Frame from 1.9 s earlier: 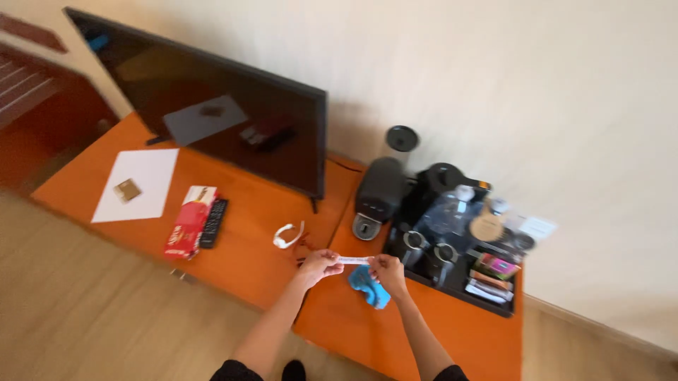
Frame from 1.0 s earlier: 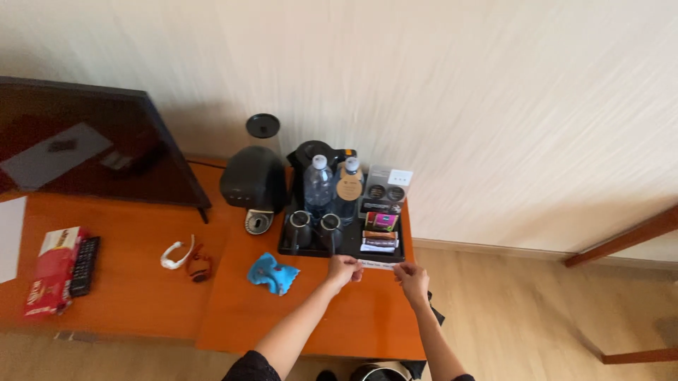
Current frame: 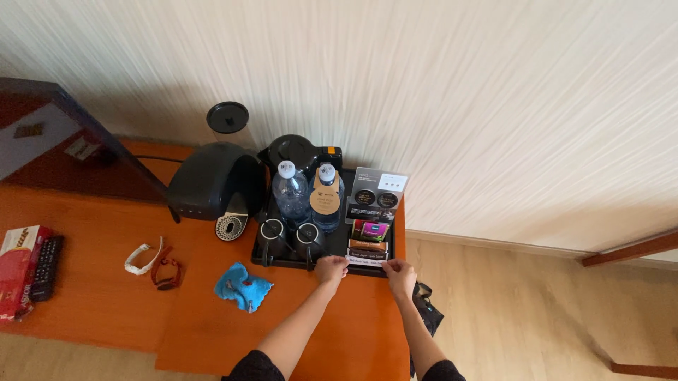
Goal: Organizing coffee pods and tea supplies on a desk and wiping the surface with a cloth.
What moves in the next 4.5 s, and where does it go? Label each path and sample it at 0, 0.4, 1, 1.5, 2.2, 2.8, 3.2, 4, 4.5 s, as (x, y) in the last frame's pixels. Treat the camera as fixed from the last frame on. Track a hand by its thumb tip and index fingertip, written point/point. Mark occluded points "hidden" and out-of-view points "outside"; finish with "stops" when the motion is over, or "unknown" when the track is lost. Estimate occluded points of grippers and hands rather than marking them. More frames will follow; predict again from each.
blue cleaning cloth: (243, 288) (243, 288) (243, 288) (243, 288) (243, 288) (243, 288) (243, 288) (225, 285) (214, 272)
red wristwatch: (166, 273) (166, 273) (166, 273) (166, 273) (166, 273) (181, 277) (181, 282) (195, 264) (170, 269)
left hand: (349, 258)/(347, 260) (351, 256)/(348, 260) (349, 267)/(346, 269) (258, 282)/(256, 285) (178, 288)/(175, 270) (182, 284)/(174, 285) (174, 292)/(171, 286) (192, 275)/(183, 275) (168, 277)/(158, 277)
right hand: (384, 262)/(388, 264) (384, 260)/(390, 261) (381, 270)/(389, 269) (300, 283)/(304, 284) (229, 284)/(226, 280) (222, 285)/(219, 283) (216, 274)/(222, 257) (234, 283)/(243, 263) (203, 283)/(210, 259)

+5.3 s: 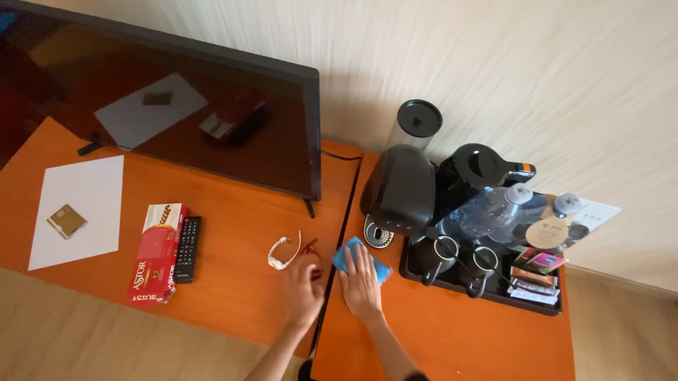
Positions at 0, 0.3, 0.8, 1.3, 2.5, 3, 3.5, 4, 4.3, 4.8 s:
blue cleaning cloth: (360, 262) (386, 277) (419, 310) (496, 335) (473, 341) (557, 370) (476, 366) outside outside (408, 380)
left hand: (315, 283)/(312, 265) (360, 285)/(358, 273) (395, 309)/(389, 288) (455, 344)/(445, 308) (445, 340)/(441, 308) (444, 337)/(439, 309) (443, 333)/(439, 305) (448, 332)/(442, 305) (445, 332)/(440, 308) (399, 338)/(397, 313)
right hand: (341, 270)/(350, 246) (363, 274)/(383, 255) (397, 316)/(407, 291) (478, 333)/(488, 312) (459, 350)/(470, 326) (534, 368)/(556, 350) (462, 375)/(477, 351) outside outside/(488, 378) outside/(386, 361)

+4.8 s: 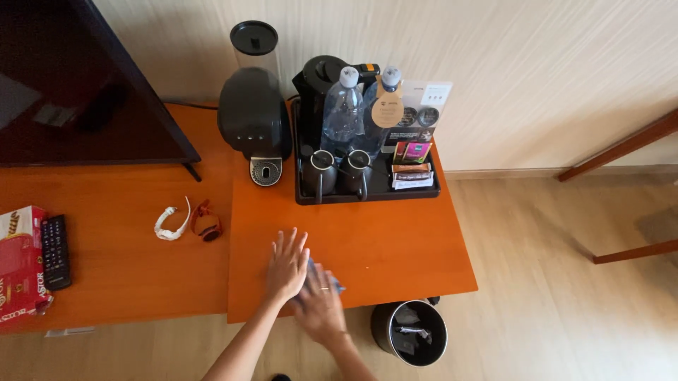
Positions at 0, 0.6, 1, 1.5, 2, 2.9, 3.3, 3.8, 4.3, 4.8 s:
blue cleaning cloth: (320, 280) (359, 259) (293, 218) (292, 186) (268, 202) (250, 179) (247, 181) (289, 210) (271, 228) (269, 227)
left hand: (307, 251)/(303, 232) (283, 251)/(268, 227) (267, 246)/(259, 228) (262, 241)/(259, 227) (258, 241)/(252, 224) (258, 239)/(250, 224) (262, 254)/(252, 225) (264, 250)/(255, 224) (283, 240)/(264, 213) (281, 239)/(261, 212)
right hand: (293, 300)/(296, 272) (341, 265)/(355, 243) (274, 228)/(288, 204) (274, 195)/(289, 173) (252, 216)/(257, 190) (237, 189)/(242, 164) (231, 192)/(237, 169) (274, 217)/(280, 197) (279, 173)/(277, 178) (282, 173)/(278, 181)

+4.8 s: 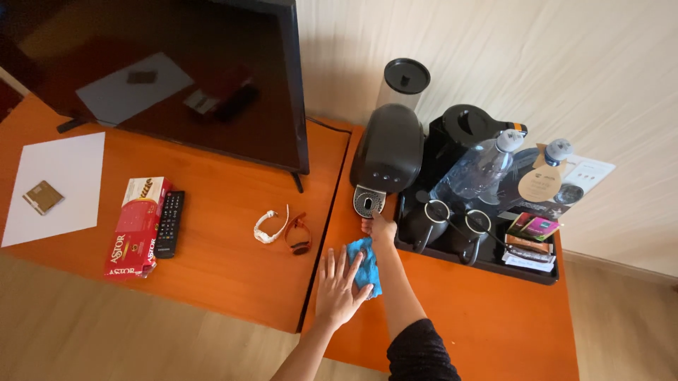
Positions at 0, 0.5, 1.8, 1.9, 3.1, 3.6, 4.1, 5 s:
blue cleaning cloth: (363, 268) (362, 266) (372, 264) (378, 260) (404, 316) (566, 367) (408, 300) (370, 312)
left hand: (372, 284)/(359, 250) (373, 284)/(360, 250) (367, 274)/(353, 247) (364, 271)/(349, 244) (353, 282)/(349, 260) (354, 290)/(352, 274) (313, 274)/(318, 265) (305, 263)/(298, 242)
right hand: (374, 209)/(368, 215) (377, 211)/(371, 216) (380, 248)/(381, 238) (372, 269)/(373, 251) (389, 331)/(394, 302) (539, 359)/(563, 344) (389, 304)/(402, 278) (359, 328)/(356, 301)

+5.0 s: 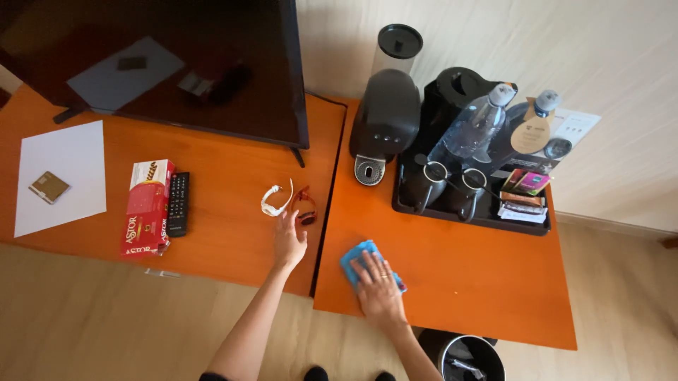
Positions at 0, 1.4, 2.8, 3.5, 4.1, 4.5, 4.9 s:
blue cleaning cloth: (368, 268) (383, 273) stops
red wristwatch: (305, 208) (401, 252) (520, 257) (527, 256) stops
white wristwatch: (276, 200) (276, 200) (276, 200) (276, 200) (276, 200) (273, 203) (293, 208)
left hand: (304, 230)/(295, 211) (401, 265)/(407, 243) (516, 268)/(519, 247) (437, 239)/(432, 239) (267, 223)/(263, 206) (270, 218)/(267, 211) (293, 221)/(286, 213)
right hand: (358, 285)/(353, 261) (416, 246)/(431, 225) (531, 273)/(545, 247) (455, 260)/(457, 251) (298, 230)/(297, 217) (289, 218)/(295, 203) (303, 210)/(307, 195)

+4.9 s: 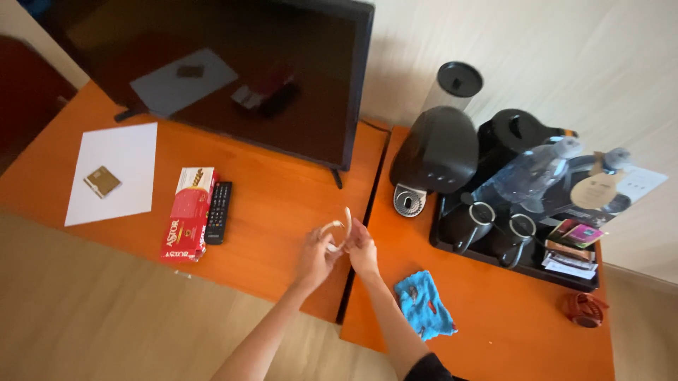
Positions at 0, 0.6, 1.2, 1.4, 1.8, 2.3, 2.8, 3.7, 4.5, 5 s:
white wristwatch: (337, 233) (465, 290) (536, 308) (538, 301) (532, 302) (528, 299) (536, 296) stops
red and white Astor wafer box: (189, 214) (189, 214) (189, 214) (189, 214) (189, 214) (189, 214) (189, 214) (189, 214) (210, 226) (215, 228)
left hand: (337, 249)/(332, 240) (482, 316)/(475, 270) (561, 329)/(547, 298) (564, 324)/(548, 287) (552, 321)/(543, 284) (539, 328)/(536, 286) (508, 308)/(504, 304) (239, 255)/(234, 254) (201, 241)/(201, 242) (210, 244)/(206, 240)
right hand: (346, 236)/(351, 220) (478, 286)/(474, 276) (563, 352)/(572, 331) (555, 353)/(562, 335) (556, 353)/(563, 329) (552, 354)/(559, 331) (522, 333)/(527, 315) (267, 262)/(264, 258) (224, 261)/(230, 251) (240, 254)/(245, 245)

